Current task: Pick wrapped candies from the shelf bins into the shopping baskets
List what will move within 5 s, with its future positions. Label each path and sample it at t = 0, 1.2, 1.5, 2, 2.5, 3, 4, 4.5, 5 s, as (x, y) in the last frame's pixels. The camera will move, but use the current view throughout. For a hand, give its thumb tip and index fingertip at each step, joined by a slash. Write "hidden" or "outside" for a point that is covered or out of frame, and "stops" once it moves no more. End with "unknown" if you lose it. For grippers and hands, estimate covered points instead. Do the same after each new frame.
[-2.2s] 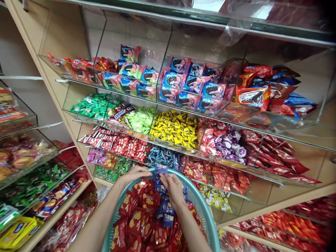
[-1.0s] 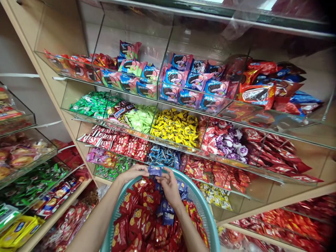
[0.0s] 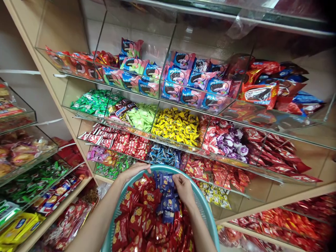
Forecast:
teal plastic basket of candies: (160, 216) (157, 208) (157, 209) (159, 212) (160, 213) (160, 214) stops
small blue candy packet: hidden hidden hidden (172, 162) (155, 172) (153, 177) (152, 176) (156, 175) (154, 180)
left hand: (150, 166)/(151, 173) (150, 166)/(150, 173) (150, 167)/(150, 173) (150, 167)/(152, 171) (150, 171)/(151, 170) (150, 171)/(150, 171) (151, 172)/(151, 172) stops

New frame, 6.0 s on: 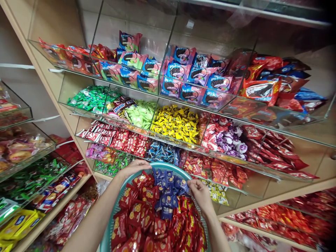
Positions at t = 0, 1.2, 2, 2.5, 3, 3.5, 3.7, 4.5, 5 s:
small blue candy packet: hidden hidden hidden (174, 154) (156, 163) (154, 166) (155, 167) (161, 170) (179, 170)
right hand: (188, 181)/(188, 184) (173, 152)/(173, 150) unknown

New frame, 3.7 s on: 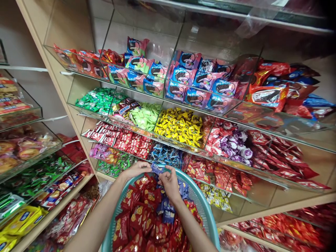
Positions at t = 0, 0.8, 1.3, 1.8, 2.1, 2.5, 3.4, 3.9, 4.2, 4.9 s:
small blue candy packet: (158, 169) (163, 172) (181, 173) (180, 179) hidden hidden hidden hidden hidden hidden
right hand: (161, 173)/(166, 167) (171, 170)/(167, 167) (187, 172)/(185, 172) (183, 174)/(181, 174) (180, 164)/(180, 159) (175, 149)/(176, 148) unknown

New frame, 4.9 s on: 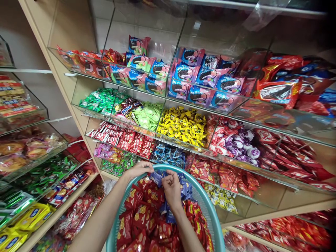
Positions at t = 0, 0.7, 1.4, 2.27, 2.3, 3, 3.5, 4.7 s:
small blue candy packet: (156, 178) (168, 175) (180, 172) hidden hidden hidden hidden hidden
small blue candy packet: hidden hidden hidden hidden hidden (183, 160) (156, 174) (158, 175)
right hand: (164, 177)/(167, 172) (174, 175)/(172, 175) (179, 169)/(181, 167) (180, 163)/(180, 159) (180, 163)/(180, 159) (184, 165)/(183, 156) (163, 188)/(159, 173) (163, 176)/(165, 180)

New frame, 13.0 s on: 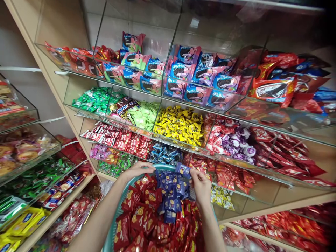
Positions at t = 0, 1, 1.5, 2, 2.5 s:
small blue candy packet: hidden hidden hidden (179, 154) (163, 170)
right hand: (191, 171)/(189, 171) (186, 168)/(184, 164) (176, 154)/(175, 153) (179, 156)/(180, 150) (172, 177)/(170, 168)

